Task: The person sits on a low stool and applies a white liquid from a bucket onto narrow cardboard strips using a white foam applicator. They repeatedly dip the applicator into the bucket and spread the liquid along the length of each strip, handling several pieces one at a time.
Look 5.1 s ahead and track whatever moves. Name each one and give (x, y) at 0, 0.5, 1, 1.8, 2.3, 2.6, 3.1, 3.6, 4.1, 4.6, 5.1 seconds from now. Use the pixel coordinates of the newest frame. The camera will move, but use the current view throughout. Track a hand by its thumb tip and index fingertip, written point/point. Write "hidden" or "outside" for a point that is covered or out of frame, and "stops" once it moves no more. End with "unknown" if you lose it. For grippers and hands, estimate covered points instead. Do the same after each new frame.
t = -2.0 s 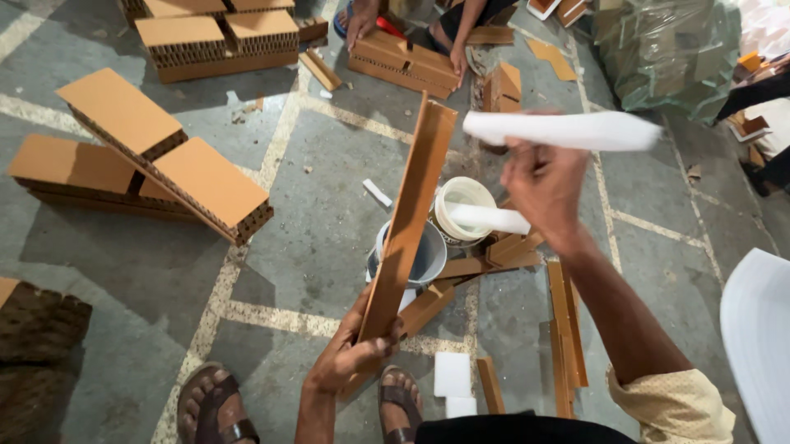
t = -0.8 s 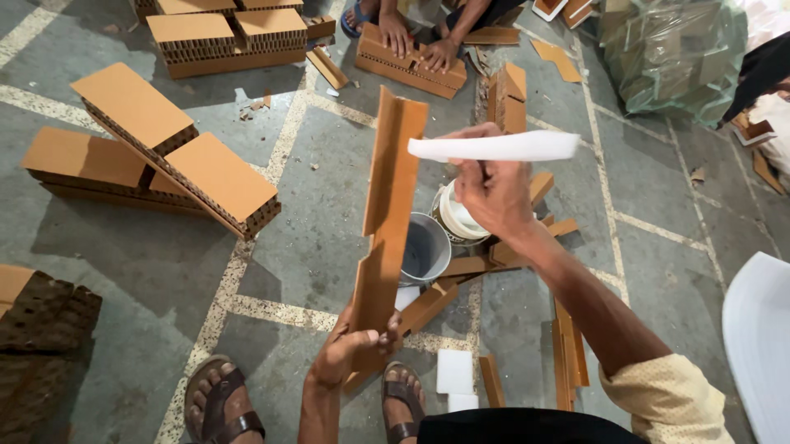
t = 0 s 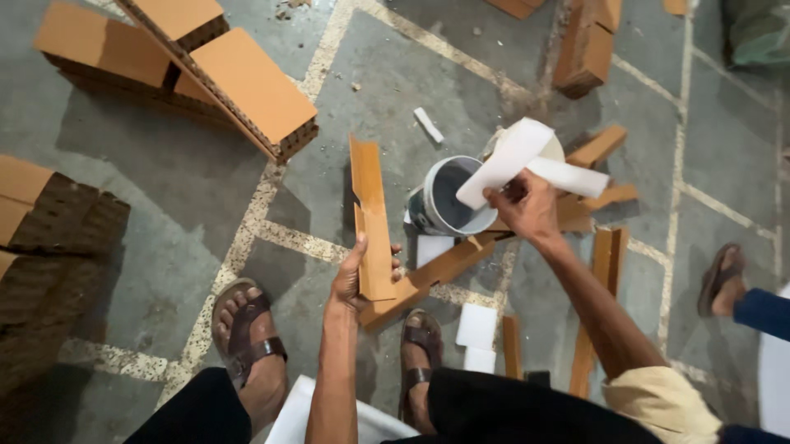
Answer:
notched brown cardboard angle strip: (372, 212) (369, 215) (382, 220) (381, 215) (377, 210) (374, 209) (379, 210) (379, 207) (377, 205) (379, 203) (387, 194)
white foam applicator strip: (506, 162) (461, 170) (496, 168) (398, 252) (386, 154) (390, 186) (433, 191) (417, 222) (406, 178) (510, 221) (458, 188)
left hand: (361, 232)/(389, 237) (353, 250)/(383, 252) (372, 257)/(390, 258) (375, 257)/(388, 256) (370, 259)/(383, 262) (369, 260)/(381, 262) (370, 256)/(381, 260) (373, 252)/(383, 260) (368, 252)/(380, 261) (367, 250)/(380, 253) (386, 255)/(400, 254)
right hand: (487, 186)/(492, 177) (453, 185)/(459, 175) (486, 180)/(486, 185) (397, 257)/(392, 237) (388, 176)/(384, 165) (393, 212)/(390, 204) (413, 218)/(414, 211) (400, 245)/(405, 235) (390, 202)/(402, 206) (469, 230)/(476, 218) (457, 203)/(457, 199)

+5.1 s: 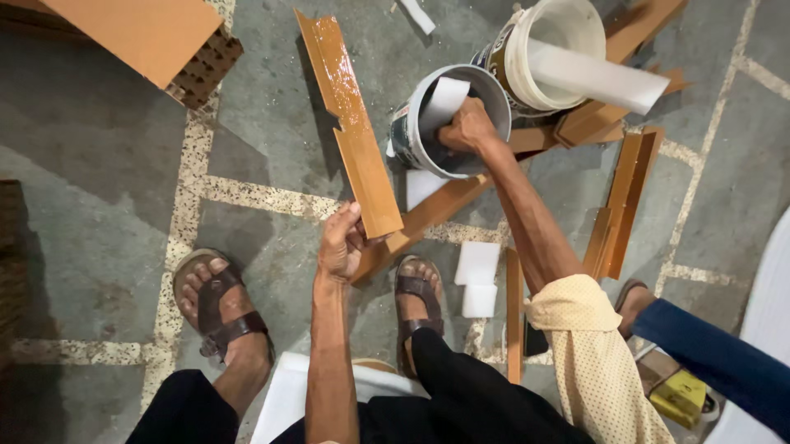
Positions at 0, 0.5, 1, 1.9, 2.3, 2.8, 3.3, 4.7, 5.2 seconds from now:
notched brown cardboard angle strip: (349, 125) (347, 118) (349, 119) (342, 122) (335, 125) (342, 114) (346, 119) (352, 99) (348, 111)
white foam applicator strip: (446, 101) (513, 92) (381, 189) (410, 191) (356, 90) (395, 196) (382, 198) (433, 160) (417, 206)
left hand: (354, 207)/(372, 202) (358, 207)/(370, 201) (359, 207)/(372, 200) (345, 208)/(354, 206) (338, 210)/(348, 200) (340, 208)/(349, 197) (347, 209)/(355, 196) (354, 202)/(361, 193) (351, 200)/(358, 185)
right hand: (445, 123)/(444, 117) (491, 126)/(489, 126) (376, 199)/(377, 177) (399, 214)/(390, 207) (364, 119)/(364, 94) (393, 221)/(383, 216) (390, 201)/(379, 189) (411, 178)/(409, 175) (401, 226)/(400, 221)

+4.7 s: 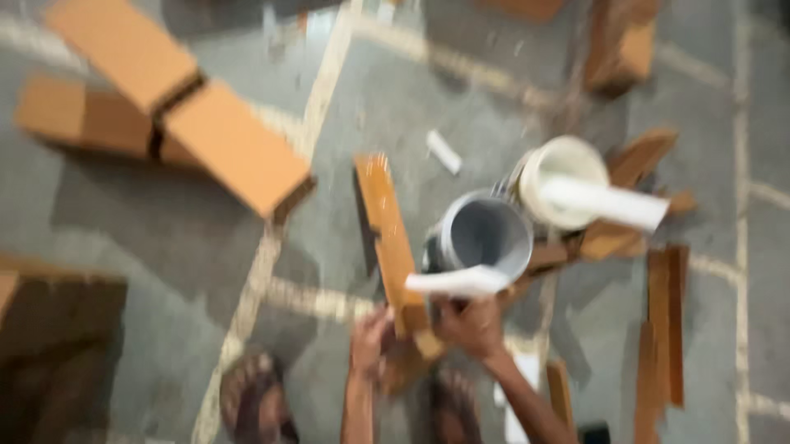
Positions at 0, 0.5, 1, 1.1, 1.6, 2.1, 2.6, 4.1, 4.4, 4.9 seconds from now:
notched brown cardboard angle strip: (389, 234) (387, 244) (386, 246) (385, 245) (382, 243) (387, 242) (370, 265) (339, 276) (338, 279) (365, 258)
white foam applicator strip: (457, 282) (444, 322) (429, 292) (435, 308) (407, 258) (459, 328) (465, 236) (420, 265) (418, 262) (432, 286)
left hand: (388, 320)/(395, 312) (387, 317)/(393, 304) (385, 323)/(387, 308) (386, 321)/(389, 305) (385, 318)/(388, 302) (378, 309)/(379, 290) (329, 327)/(335, 304) (329, 317)/(291, 281) (337, 320)/(303, 286) (361, 319)/(331, 290)
right hand: (439, 298)/(437, 295) (432, 340)/(430, 336) (419, 305)/(414, 299) (425, 326)/(421, 318) (398, 282)/(403, 281) (433, 351)/(436, 335) (466, 252)/(468, 242) (388, 271)/(394, 259) (380, 270)/(382, 264) (384, 307)/(383, 295)

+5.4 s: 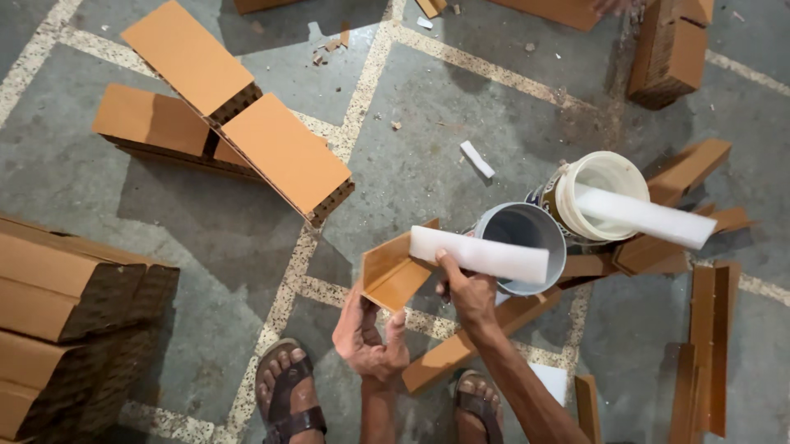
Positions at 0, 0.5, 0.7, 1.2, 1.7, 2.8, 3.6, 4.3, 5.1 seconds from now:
notched brown cardboard angle strip: (397, 270) (397, 284) (392, 267) (404, 255) (406, 243) (405, 292) (392, 290) (398, 291) (399, 291)
white foam applicator strip: (479, 254) (464, 260) (516, 258) (465, 299) (461, 293) (387, 185) (443, 158) (443, 163) (430, 157)
left hand: (397, 306)/(367, 273) (397, 303)/(370, 267) (384, 285)/(364, 249) (390, 263)/(375, 230) (401, 275)/(398, 252) (389, 303)/(406, 305) (373, 301)/(391, 298) (378, 300)/(396, 301) (386, 303)/(399, 306)
right hand: (440, 256)/(444, 259) (423, 276)/(422, 272) (454, 260)/(467, 250) (427, 281)/(435, 272) (428, 287)/(438, 285) (398, 203)/(394, 190) (430, 182)/(432, 185) (435, 185)/(432, 187) (424, 189)/(422, 178)

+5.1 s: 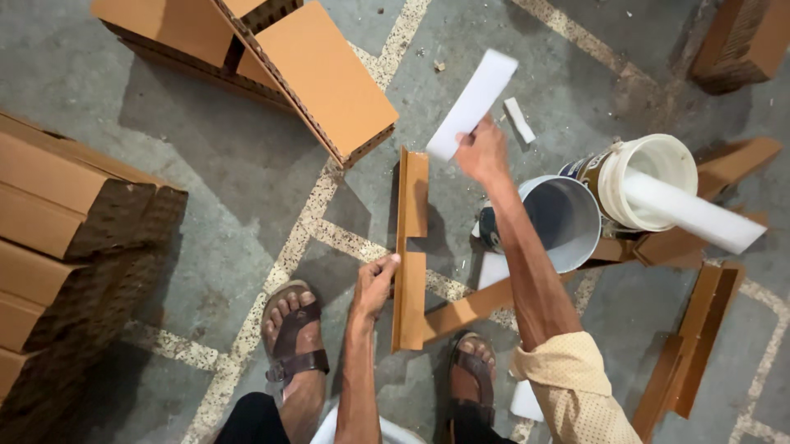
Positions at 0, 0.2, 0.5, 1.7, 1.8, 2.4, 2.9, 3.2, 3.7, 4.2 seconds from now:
white foam applicator strip: (472, 105) (451, 116) (443, 128) (428, 144) (429, 158) (465, 186) (458, 219) (436, 213) (586, 232) (567, 206)
right hand: (457, 141)/(457, 128) (452, 140)/(456, 121) (446, 156)/(446, 132) (439, 175)/(434, 155) (439, 189)/(433, 172) (459, 211)/(455, 204) (459, 239)/(452, 234) (447, 230)/(439, 222) (544, 239)/(555, 221) (548, 223)/(550, 209)

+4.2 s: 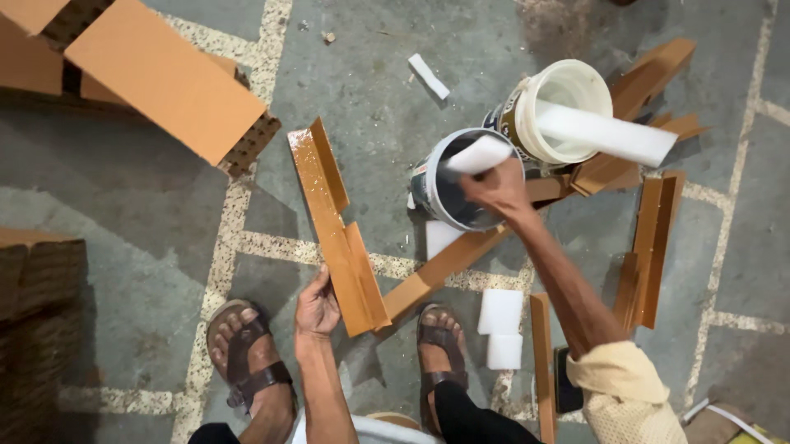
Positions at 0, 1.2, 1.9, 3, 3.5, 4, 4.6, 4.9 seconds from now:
notched brown cardboard angle strip: (336, 224) (345, 219) (344, 215) (340, 213) (336, 213) (332, 210) stops
white foam applicator strip: (478, 155) (483, 177) (401, 275) (380, 243) (365, 217) (356, 214) (358, 201) (382, 263)
left hand: (321, 266)/(338, 255) (342, 251)/(343, 261) (338, 250)/(352, 250) (338, 249)/(347, 243) (337, 247)/(347, 242) (335, 249)/(342, 242) (334, 249)/(339, 241) (325, 247)/(334, 238)
right hand: (463, 178)/(464, 162) (479, 196)/(474, 200) (395, 287)/(383, 277) (395, 266)/(379, 264) (359, 223)/(352, 222) (359, 223)/(349, 218) (372, 220)/(360, 217) (392, 280)/(381, 280)

